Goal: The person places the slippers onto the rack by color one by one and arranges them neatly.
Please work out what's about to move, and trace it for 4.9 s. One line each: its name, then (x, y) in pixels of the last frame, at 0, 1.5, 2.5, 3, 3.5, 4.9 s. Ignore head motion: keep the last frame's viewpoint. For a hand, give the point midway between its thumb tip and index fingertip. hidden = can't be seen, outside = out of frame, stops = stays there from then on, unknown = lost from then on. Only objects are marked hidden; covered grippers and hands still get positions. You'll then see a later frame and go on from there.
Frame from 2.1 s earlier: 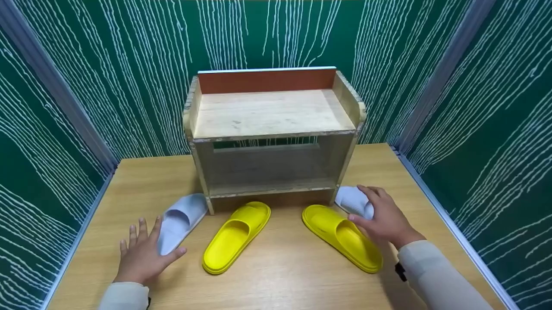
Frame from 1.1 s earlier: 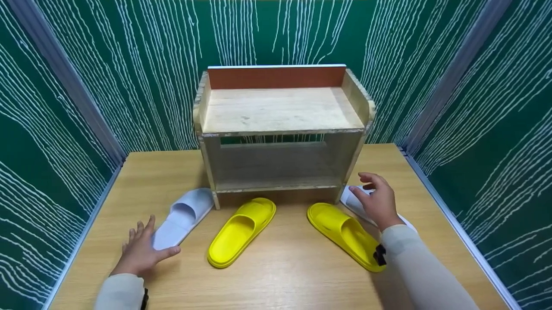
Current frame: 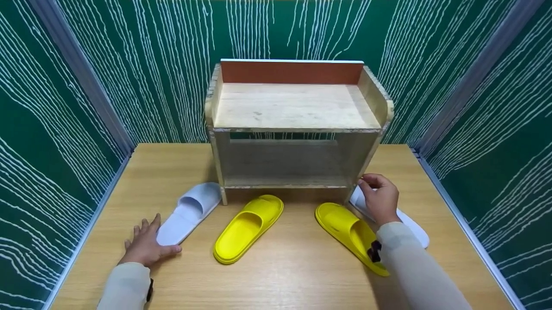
white slipper: (188, 214) (184, 208) (172, 213) (165, 217) (168, 220) (213, 190)
left hand: (181, 229) (178, 220) (159, 222) (148, 227) (146, 227) (182, 203)

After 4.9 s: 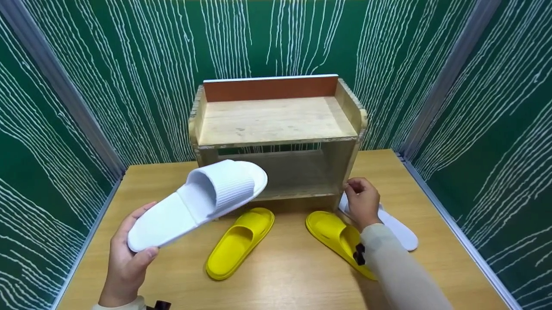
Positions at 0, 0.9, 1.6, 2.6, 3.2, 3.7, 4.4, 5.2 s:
white slipper: (198, 205) (213, 177) (217, 166) (220, 147) (220, 138) (221, 133) (222, 129) (221, 128)
left hand: (169, 219) (197, 197) (214, 187) (228, 166) (230, 155) (230, 149) (231, 145) (217, 160)

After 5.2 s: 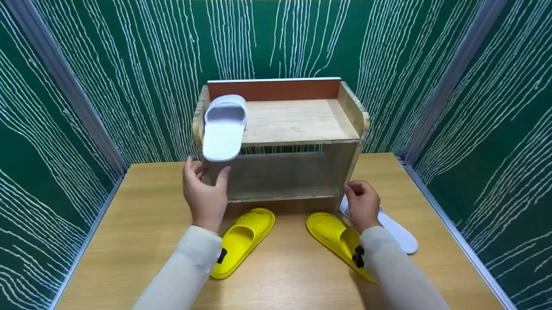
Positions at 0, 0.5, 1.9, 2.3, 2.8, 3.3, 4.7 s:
left hand: (220, 160) (206, 174) (219, 189) stops
right hand: (357, 184) (357, 184) (357, 185) (363, 185) (382, 190) (401, 203) (408, 231)

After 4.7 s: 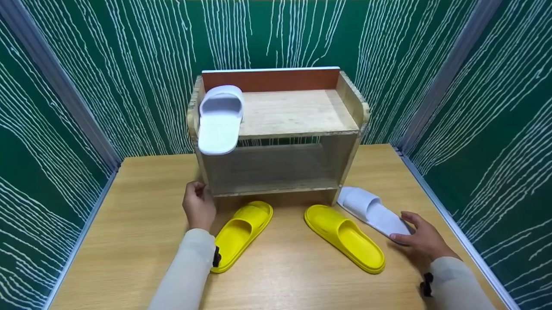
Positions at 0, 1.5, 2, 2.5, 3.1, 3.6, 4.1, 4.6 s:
white slipper: (374, 214) (378, 213) (383, 211) (394, 212) (389, 206) (371, 203) (358, 199) (348, 179)
right hand: (405, 222) (411, 222) (418, 217) (433, 217) (433, 211) (418, 206) (407, 201) (400, 184)

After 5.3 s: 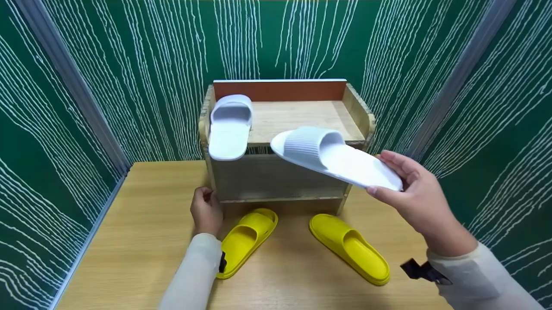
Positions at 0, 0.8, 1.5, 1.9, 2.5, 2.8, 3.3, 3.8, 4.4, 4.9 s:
white slipper: (336, 159) (312, 145) (298, 142) (296, 143) (292, 147) (288, 146) (281, 139) (278, 132) (275, 128) (274, 129)
right hand: (383, 167) (351, 152) (333, 153) (330, 155) (327, 164) (319, 165) (309, 160) (303, 152) (297, 146) (315, 145)

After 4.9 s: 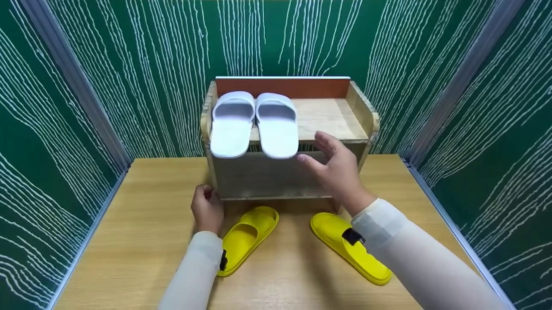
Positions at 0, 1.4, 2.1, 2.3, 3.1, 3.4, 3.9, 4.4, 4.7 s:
left hand: (225, 189) (225, 189) (226, 188) (225, 189) (228, 216) (235, 228) (244, 246) (244, 253) (242, 252)
right hand: (318, 143) (369, 180) (362, 188) stops

